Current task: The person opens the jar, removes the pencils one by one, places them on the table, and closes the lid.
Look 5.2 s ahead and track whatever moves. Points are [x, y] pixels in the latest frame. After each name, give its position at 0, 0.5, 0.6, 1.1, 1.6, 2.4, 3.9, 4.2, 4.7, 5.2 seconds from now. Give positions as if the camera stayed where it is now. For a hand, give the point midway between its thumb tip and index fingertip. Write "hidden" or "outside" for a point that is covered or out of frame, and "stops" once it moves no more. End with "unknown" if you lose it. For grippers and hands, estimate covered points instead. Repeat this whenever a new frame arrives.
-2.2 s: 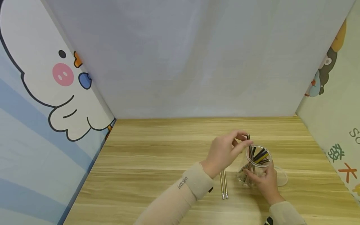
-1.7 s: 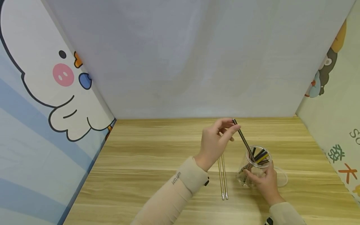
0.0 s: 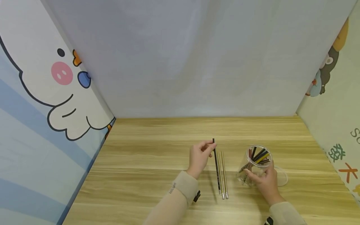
black patterned pencil: [217, 166] [217, 173] [216, 173] [216, 174] [216, 175] [216, 175] [217, 175] [218, 175] [215, 173] [215, 173]
left hand: [212, 141] [211, 148] [211, 148] [211, 150] [212, 153] [212, 155] [212, 155] [211, 154] [211, 147] [219, 143]

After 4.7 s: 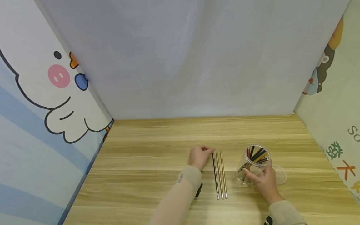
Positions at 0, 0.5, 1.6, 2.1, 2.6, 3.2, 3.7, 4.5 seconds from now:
left hand: [210, 147] [217, 143] [250, 153] [259, 157] [262, 158] [259, 160] [251, 158] [255, 153]

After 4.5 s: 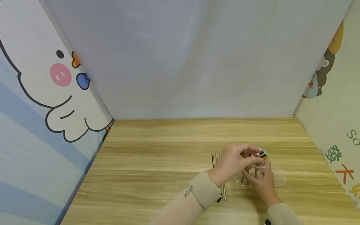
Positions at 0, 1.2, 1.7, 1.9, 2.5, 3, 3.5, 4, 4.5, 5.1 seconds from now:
dark green pencil: [256, 170] [249, 149] [239, 146] [235, 147] [222, 155] [214, 163] [211, 170] [210, 173] [211, 176] [211, 177]
left hand: [255, 155] [240, 130] [232, 124] [230, 124] [220, 130] [212, 138] [209, 144] [207, 147] [207, 151] [208, 153]

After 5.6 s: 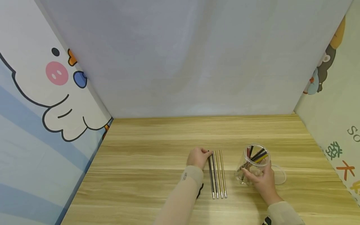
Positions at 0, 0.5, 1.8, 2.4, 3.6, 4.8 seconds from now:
left hand: [207, 151] [207, 151] [207, 151] [208, 149] [228, 138] [256, 150]

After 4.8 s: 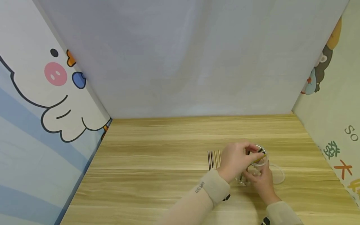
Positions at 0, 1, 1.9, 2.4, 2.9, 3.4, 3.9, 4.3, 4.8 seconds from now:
yellow pencil: [263, 156] [262, 155] [249, 163] [250, 154] [247, 143] [241, 136] [231, 132] [223, 137] [214, 145]
left hand: [254, 150] [257, 153] [251, 142] [248, 133] [241, 121] [232, 115] [222, 110] [217, 113] [209, 120]

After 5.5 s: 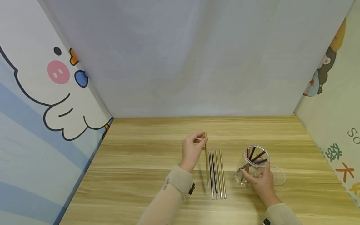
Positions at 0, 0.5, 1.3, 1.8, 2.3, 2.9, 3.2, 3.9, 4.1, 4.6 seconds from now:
yellow pencil: [206, 159] [206, 167] [206, 174] stops
left hand: [203, 134] [203, 142] [203, 149] [203, 151] [203, 152] [203, 152] [204, 152] [205, 145] [209, 143] [218, 138]

